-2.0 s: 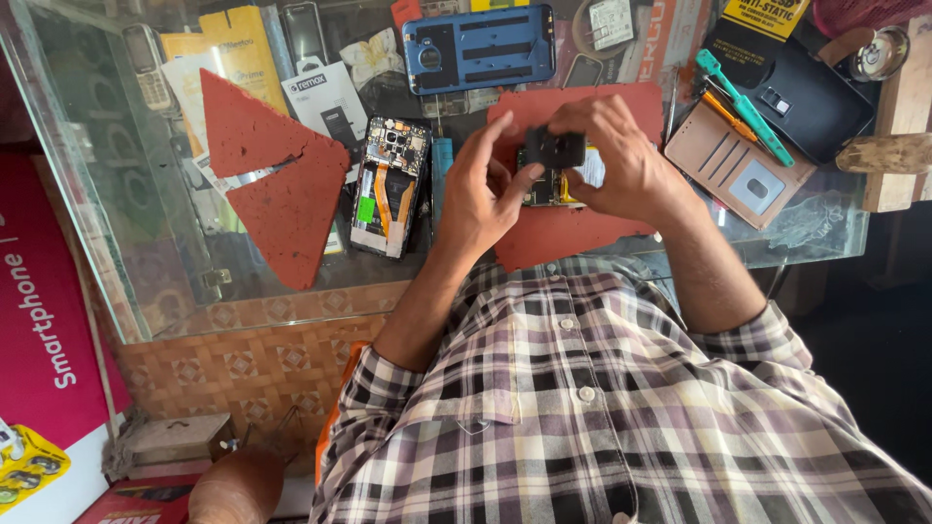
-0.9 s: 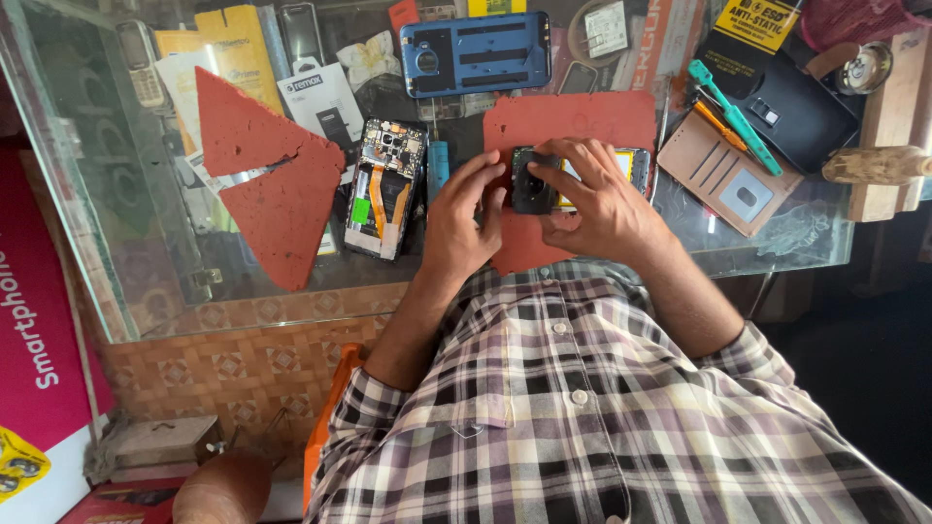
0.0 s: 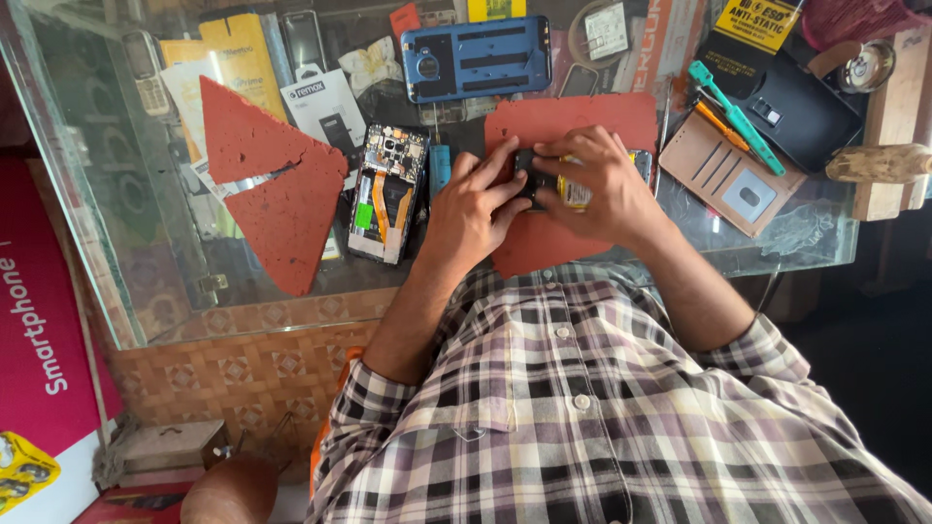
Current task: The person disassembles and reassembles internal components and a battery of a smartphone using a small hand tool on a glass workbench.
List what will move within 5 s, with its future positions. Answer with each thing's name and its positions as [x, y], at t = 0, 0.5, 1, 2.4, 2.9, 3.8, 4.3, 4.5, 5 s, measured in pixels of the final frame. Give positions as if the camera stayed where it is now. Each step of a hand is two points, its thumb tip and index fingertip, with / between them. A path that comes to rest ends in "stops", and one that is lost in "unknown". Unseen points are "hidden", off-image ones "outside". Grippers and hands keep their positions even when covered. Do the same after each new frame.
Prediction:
black motherboard cover plate: [537, 176] [540, 182] [541, 180] [545, 164] stops
opened phone with yellow-edged battery: [584, 178] [584, 183] [582, 183] [587, 164] [587, 167] [584, 172] [589, 169] [588, 164] [594, 161]
left hand: [525, 206]/[523, 179] [531, 211]/[522, 181] [532, 208]/[520, 179] [529, 196]/[532, 147] [543, 194]/[531, 151] [543, 197]/[532, 156] [549, 197]/[535, 156] [542, 183]/[541, 143] [485, 92]/[486, 76]
right hand: [545, 196]/[536, 161] [535, 157]/[547, 139] [552, 154]/[545, 141] [548, 201]/[552, 140] [558, 154]/[565, 131] [556, 176]/[557, 132] [552, 164]/[559, 133] [588, 149]/[592, 126] [699, 146]/[698, 120]

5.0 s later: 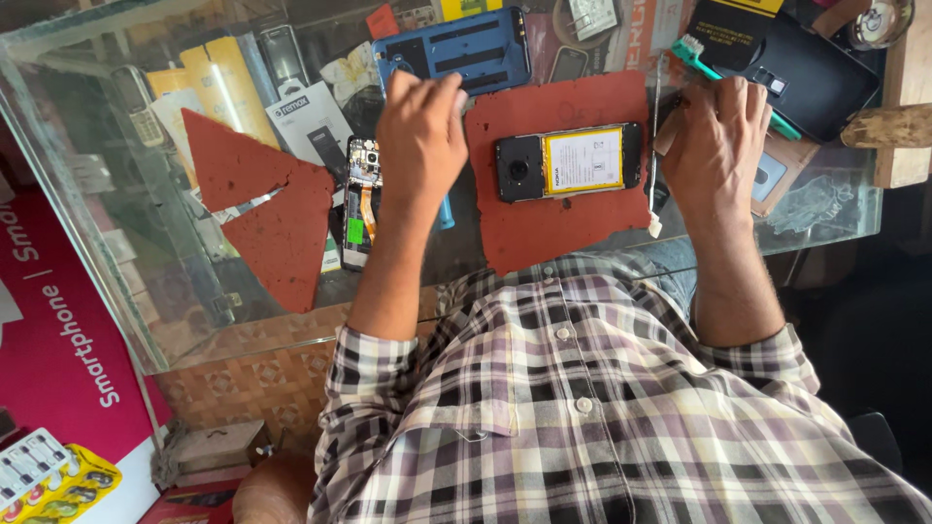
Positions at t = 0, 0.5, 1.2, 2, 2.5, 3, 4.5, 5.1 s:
small orange screwdriver: hidden hidden [586, 220] [585, 218] [593, 216] [610, 189] [567, 184] [565, 185]
left hand: [460, 93]/[459, 77] [458, 64]/[450, 62] [461, 65]/[449, 55] [460, 61]/[450, 59] [455, 65]/[453, 54] [499, 122]/[487, 114] [540, 195]/[527, 167] [537, 199]/[529, 172]
right hand: [691, 123]/[688, 96] [685, 102]/[684, 77] [586, 226]/[602, 208] [584, 226]/[596, 203] [583, 225]/[594, 205] [598, 202]/[647, 171] [568, 190]/[584, 174] [567, 193]/[586, 175]

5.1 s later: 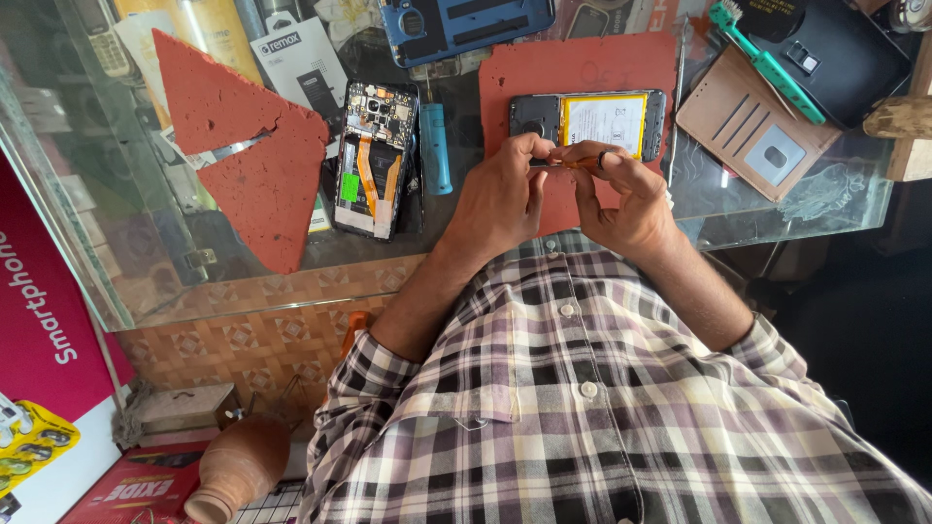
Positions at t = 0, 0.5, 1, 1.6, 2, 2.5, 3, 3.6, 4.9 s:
blue phone back cover: [466, 19] [466, 19] [470, 13] [483, 68] [482, 69] [484, 63] [469, 91] [462, 111] [455, 130]
small orange screwdriver: [582, 162] [570, 168] [573, 168] [565, 172] [569, 168] [584, 136] [585, 97] [631, 99] [610, 141]
left hand: [545, 175]/[539, 145] [517, 146]/[521, 125] [461, 65]/[465, 45] [517, 150]/[515, 91] [544, 168]/[546, 85] [504, 155]/[490, 105] [487, 162]/[489, 135] [454, 116]/[448, 117] [497, 138]/[482, 116]
right hand: [579, 170]/[609, 153] [564, 176]/[589, 163] [558, 178]/[591, 170] [564, 182]/[584, 173] [552, 170]/[585, 164] [584, 148]/[611, 130] [573, 172]/[571, 95] [639, 122]/[632, 101] [587, 156]/[659, 104]

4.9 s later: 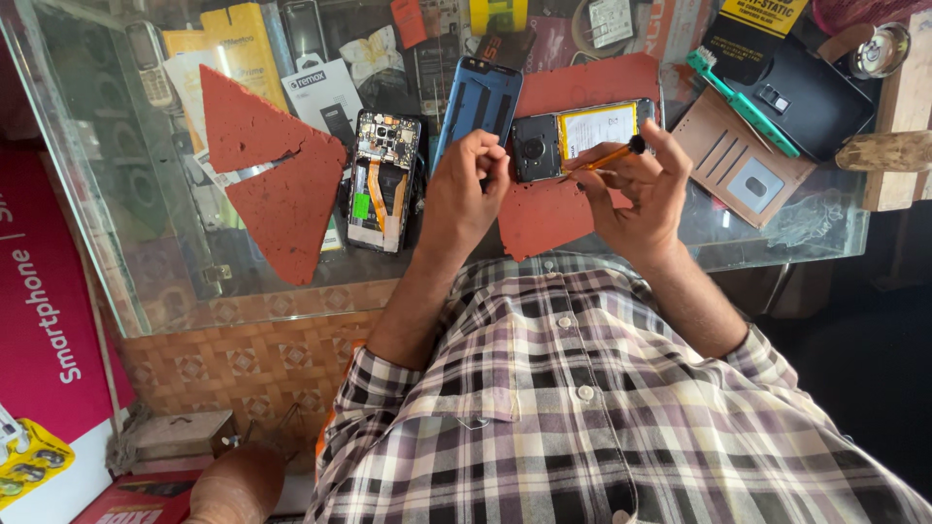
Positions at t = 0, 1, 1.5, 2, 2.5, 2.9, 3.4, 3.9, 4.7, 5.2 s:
small orange screwdriver: [606, 159] [617, 163] [606, 171] [577, 139] [574, 134] [573, 133] [576, 127] [571, 128] [610, 134] [608, 150]
left hand: [503, 158]/[490, 137] [536, 182]/[501, 164] [546, 183]/[509, 162] [547, 159]/[534, 121] [542, 159]/[537, 118] [488, 130]/[479, 110] [489, 130]/[484, 129] [477, 123]/[474, 122] [540, 160]/[525, 142] [554, 164]/[530, 146]
right hand: [585, 174]/[648, 125] [590, 170]/[661, 154] [582, 176]/[641, 168] [578, 146]/[604, 128] [572, 142]/[596, 123] [550, 136]/[584, 106] [555, 136]/[589, 110] [558, 134]/[584, 105] [590, 144]/[651, 124] [588, 160]/[648, 144]

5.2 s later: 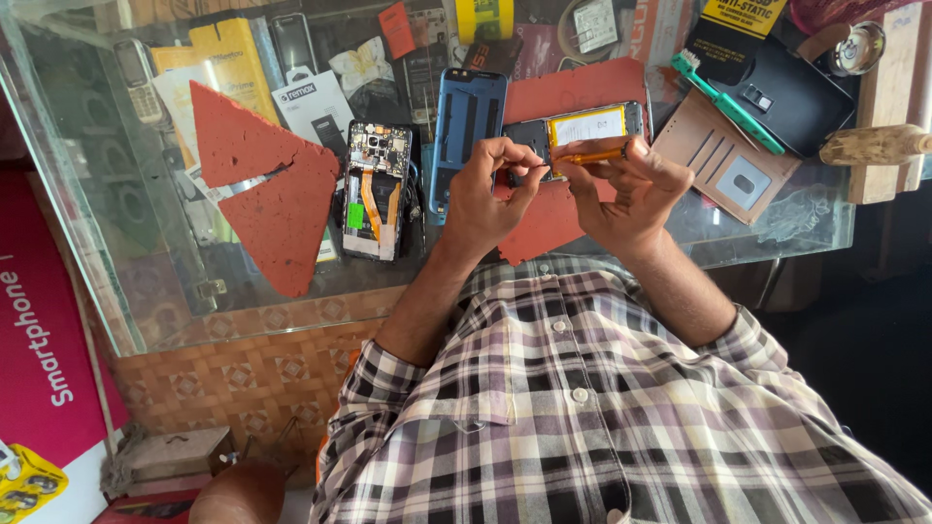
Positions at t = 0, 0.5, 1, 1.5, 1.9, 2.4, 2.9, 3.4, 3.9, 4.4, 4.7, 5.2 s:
small orange screwdriver: [594, 156] [572, 165] [560, 159] [567, 119] [565, 118] [567, 115] [568, 110] [562, 108] [566, 110] [569, 111] [594, 150] [568, 171]
left hand: [543, 170]/[518, 153] [545, 171]/[522, 155] [542, 167]/[518, 148] [531, 142]/[522, 110] [517, 158]/[528, 110] [520, 156]/[529, 111] [456, 131]/[457, 119] [501, 115]/[493, 117] [497, 107]/[485, 105] [502, 147]/[476, 127] [521, 173]/[485, 152] [525, 178]/[486, 161]
right hand: [575, 165]/[632, 150] [557, 173]/[604, 153] [549, 169]/[585, 146] [570, 125]/[594, 99] [572, 121]/[587, 96] [551, 123]/[583, 91] [546, 117]/[581, 84] [540, 114]/[565, 81] [561, 113]/[576, 80] [563, 117]/[588, 85] [567, 167]/[630, 139] [554, 179]/[610, 160]

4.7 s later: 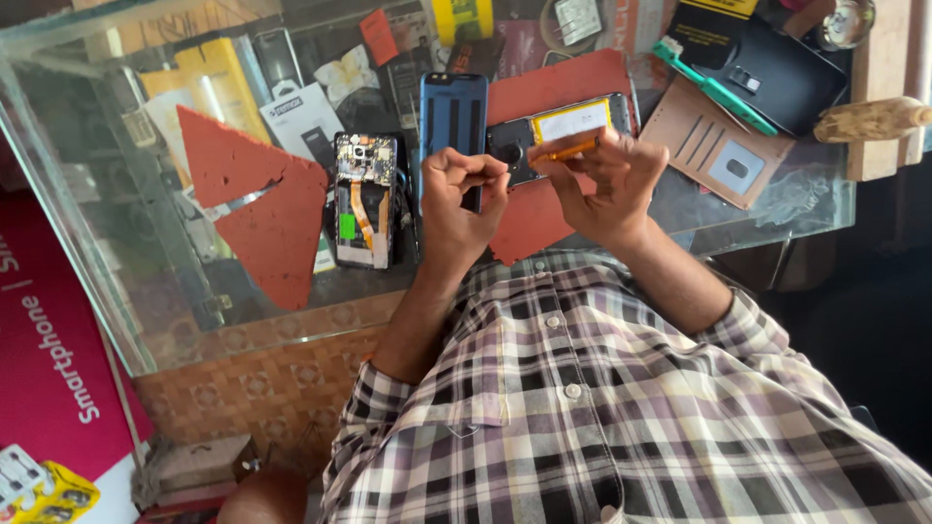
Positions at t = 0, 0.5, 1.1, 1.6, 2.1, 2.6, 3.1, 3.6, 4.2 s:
small orange screwdriver: [571, 150] [548, 172] [521, 173] [504, 159] [504, 158] [500, 152] [501, 158] [568, 131] [541, 179]
left hand: [505, 176]/[467, 158] [511, 181]/[469, 167] [511, 177]/[470, 163] [488, 178]/[470, 147] [427, 154]/[421, 136] [455, 158]/[446, 161] [458, 161]/[450, 157] [463, 172]/[448, 165] [506, 193]/[458, 182]
right hand: [548, 168]/[604, 137] [537, 181]/[586, 160] [526, 181]/[542, 164] [516, 161]/[518, 147] [495, 162]/[509, 130] [497, 165]/[505, 140] [505, 167]/[513, 142] [550, 146]/[594, 115] [534, 190]/[575, 164]

